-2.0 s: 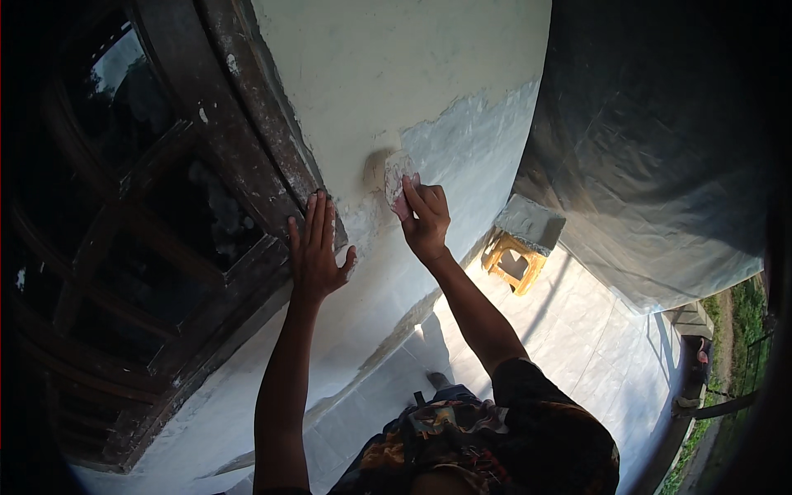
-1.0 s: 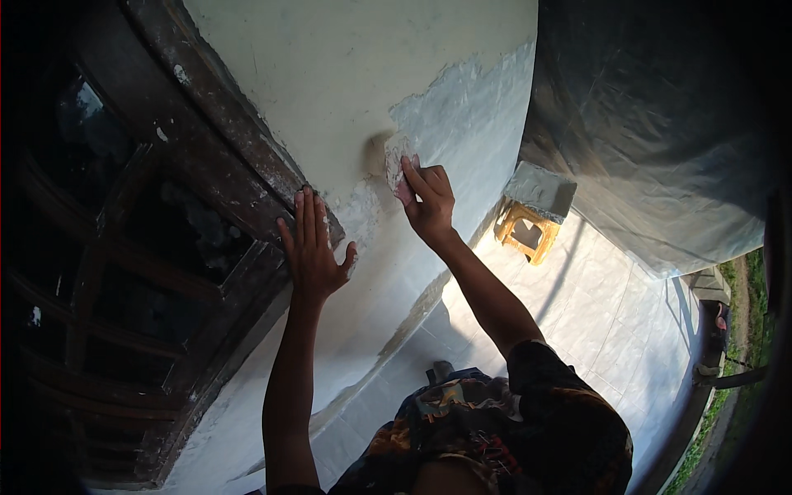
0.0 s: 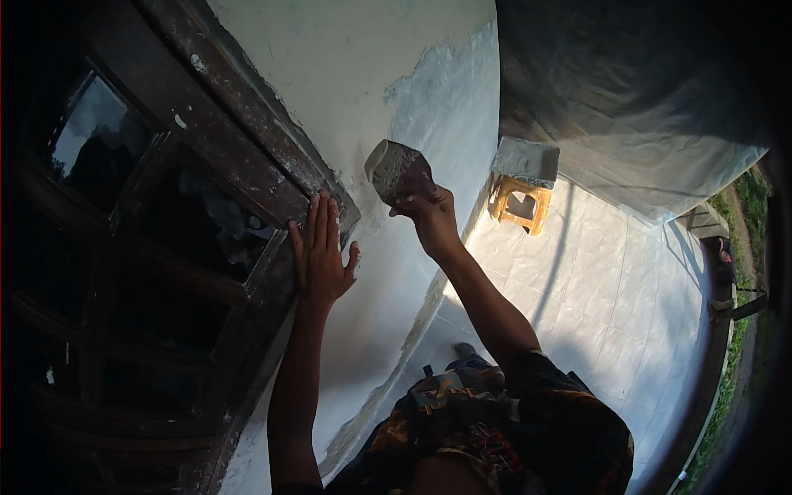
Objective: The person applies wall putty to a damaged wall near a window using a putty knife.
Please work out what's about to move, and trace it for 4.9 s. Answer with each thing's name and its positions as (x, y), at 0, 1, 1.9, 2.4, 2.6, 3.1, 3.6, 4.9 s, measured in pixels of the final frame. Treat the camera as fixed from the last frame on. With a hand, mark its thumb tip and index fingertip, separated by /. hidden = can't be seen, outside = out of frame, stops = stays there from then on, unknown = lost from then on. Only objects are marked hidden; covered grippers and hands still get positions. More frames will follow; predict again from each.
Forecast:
pink plastic putty knife: (398, 172) (406, 128) (380, 191) (377, 207) (404, 118) (394, 132) (395, 148) (398, 133)
right hand: (404, 201)/(393, 188) (407, 154)/(408, 126) (395, 206)/(386, 183) (390, 226)/(380, 200) (406, 151)/(400, 129) (404, 160)/(397, 130) (400, 178)/(393, 167) (403, 161)/(394, 149)

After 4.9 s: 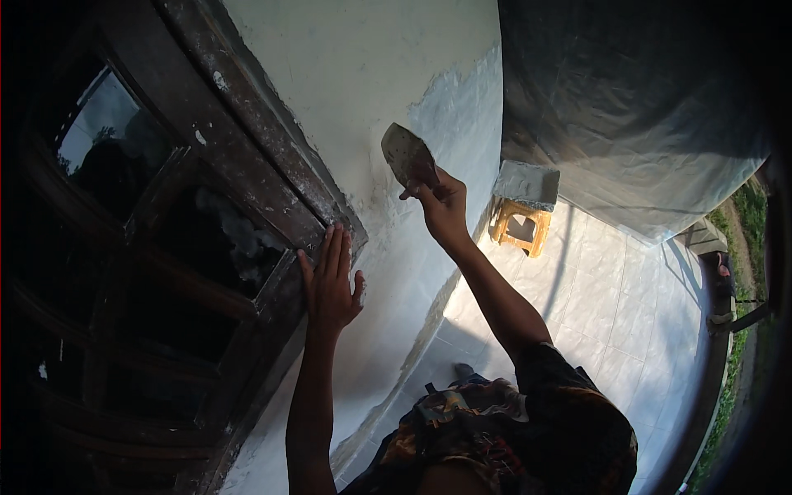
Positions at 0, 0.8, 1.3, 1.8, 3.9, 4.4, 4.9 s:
pink plastic putty knife: (407, 157) (377, 142) (404, 166) (389, 203) (382, 203) (383, 200) (358, 226)
right hand: (412, 184)/(403, 172) (391, 173)/(384, 142) (410, 198)/(402, 177) (393, 229)/(391, 202) (381, 230)/(385, 202) (391, 229)/(387, 198) (361, 255)/(362, 222)

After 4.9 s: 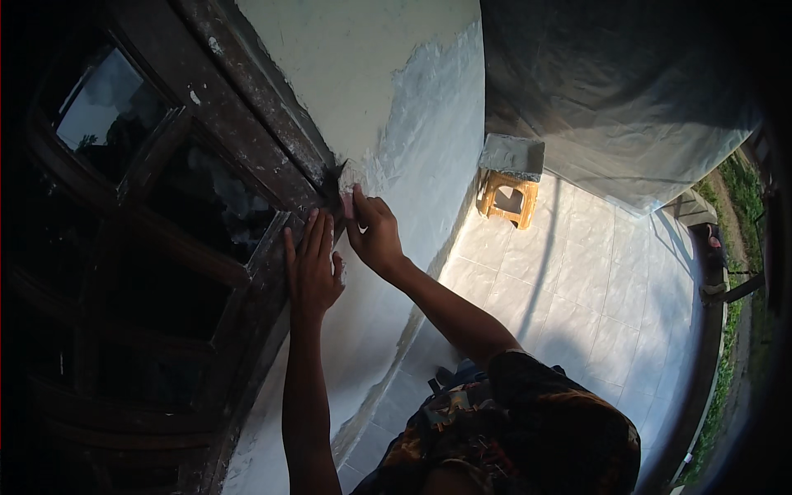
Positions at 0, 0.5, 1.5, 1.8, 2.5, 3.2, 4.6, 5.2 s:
pink plastic putty knife: (349, 189) (364, 130) (387, 178) (411, 163) (392, 172) (400, 168) (396, 99) (381, 120)
left hand: (338, 249)/(327, 217) (339, 248)/(329, 214) (333, 253)/(328, 216) (333, 253)/(327, 217) (334, 258)/(325, 225) (334, 257)/(323, 226) (365, 226)/(335, 196) (364, 227)/(331, 196)
right hand: (353, 218)/(353, 185) (366, 165)/(368, 136) (394, 200)/(385, 192) (415, 181)/(407, 176) (393, 187)/(391, 163) (407, 191)/(398, 177) (402, 126)/(400, 99) (393, 144)/(388, 117)

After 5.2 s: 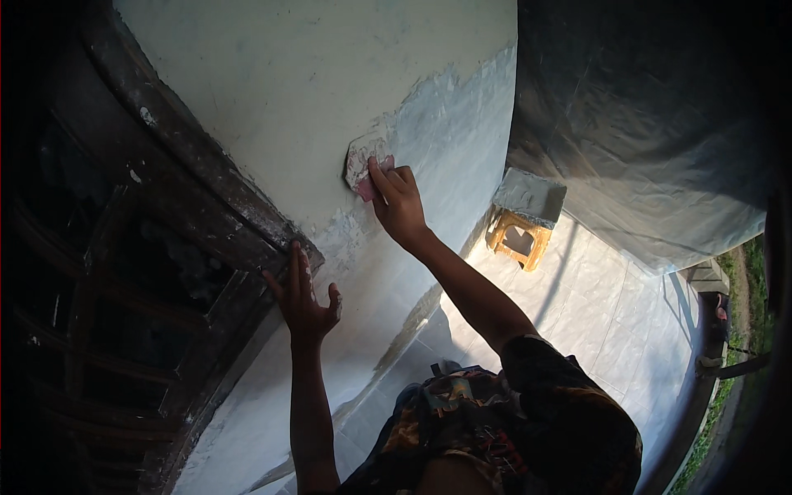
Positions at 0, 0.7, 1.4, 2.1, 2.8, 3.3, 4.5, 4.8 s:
pink plastic putty knife: (366, 165) (362, 228) (367, 167) (377, 143) (357, 172) (358, 160) (334, 230) (378, 166)
left hand: (331, 283)/(299, 248) (312, 297)/(281, 260) stops
right hand: (377, 192)/(372, 164) (367, 237)/(367, 213) (361, 201)/(366, 170) (376, 172)/(379, 144) (358, 207)/(361, 172) (360, 199)/(362, 163) (335, 256)/(331, 226) (372, 206)/(373, 174)

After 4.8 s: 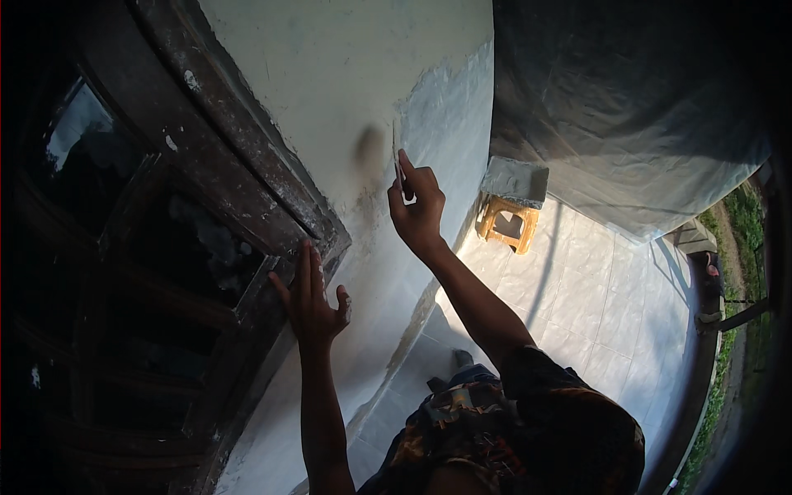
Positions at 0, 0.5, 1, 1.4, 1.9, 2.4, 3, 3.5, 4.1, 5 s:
pink plastic putty knife: (397, 148) (363, 211) (363, 190) (402, 124) (384, 181) (356, 237) (358, 202) (371, 135) (405, 204) (506, 160)
right hand: (393, 187)/(395, 156) (366, 237)/(367, 204) (367, 221)/(367, 187) (402, 157)/(405, 127) (384, 212)/(385, 183) (362, 257)/(363, 229) (362, 231)/(360, 201) (374, 175)/(376, 142) (409, 227)/(402, 215) (510, 169)/(504, 164)

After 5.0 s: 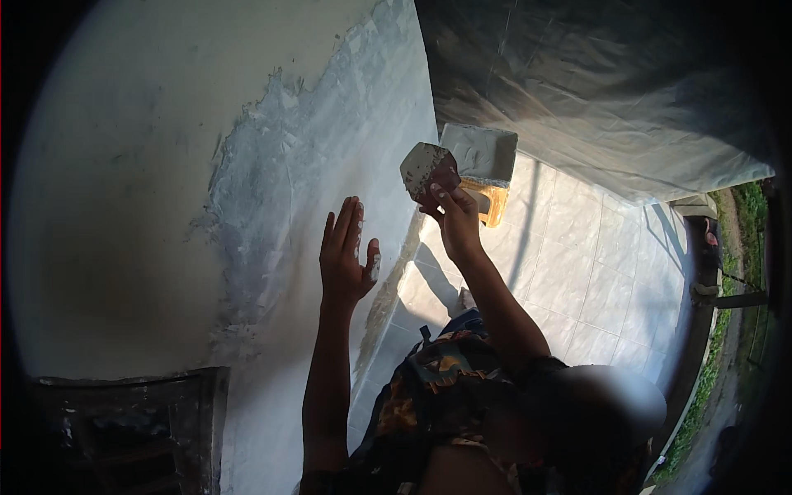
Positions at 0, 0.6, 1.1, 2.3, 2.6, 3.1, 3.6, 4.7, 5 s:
pink plastic putty knife: (429, 173) (472, 168) (484, 184) (438, 162) (434, 173) (442, 169) (458, 148) (388, 223) (332, 203)
left hand: (372, 240)/(357, 204) (423, 181)/(421, 162) (428, 186)/(428, 180) (439, 196)/(436, 192) unknown
right hand: (435, 188)/(428, 178) (476, 176)/(473, 172) (487, 186)/(484, 185) (446, 162)/(440, 161) (440, 172)/(433, 170) (446, 165)/(440, 167) (469, 145)/(459, 145) (407, 222)/(394, 214) (348, 214)/(339, 203)

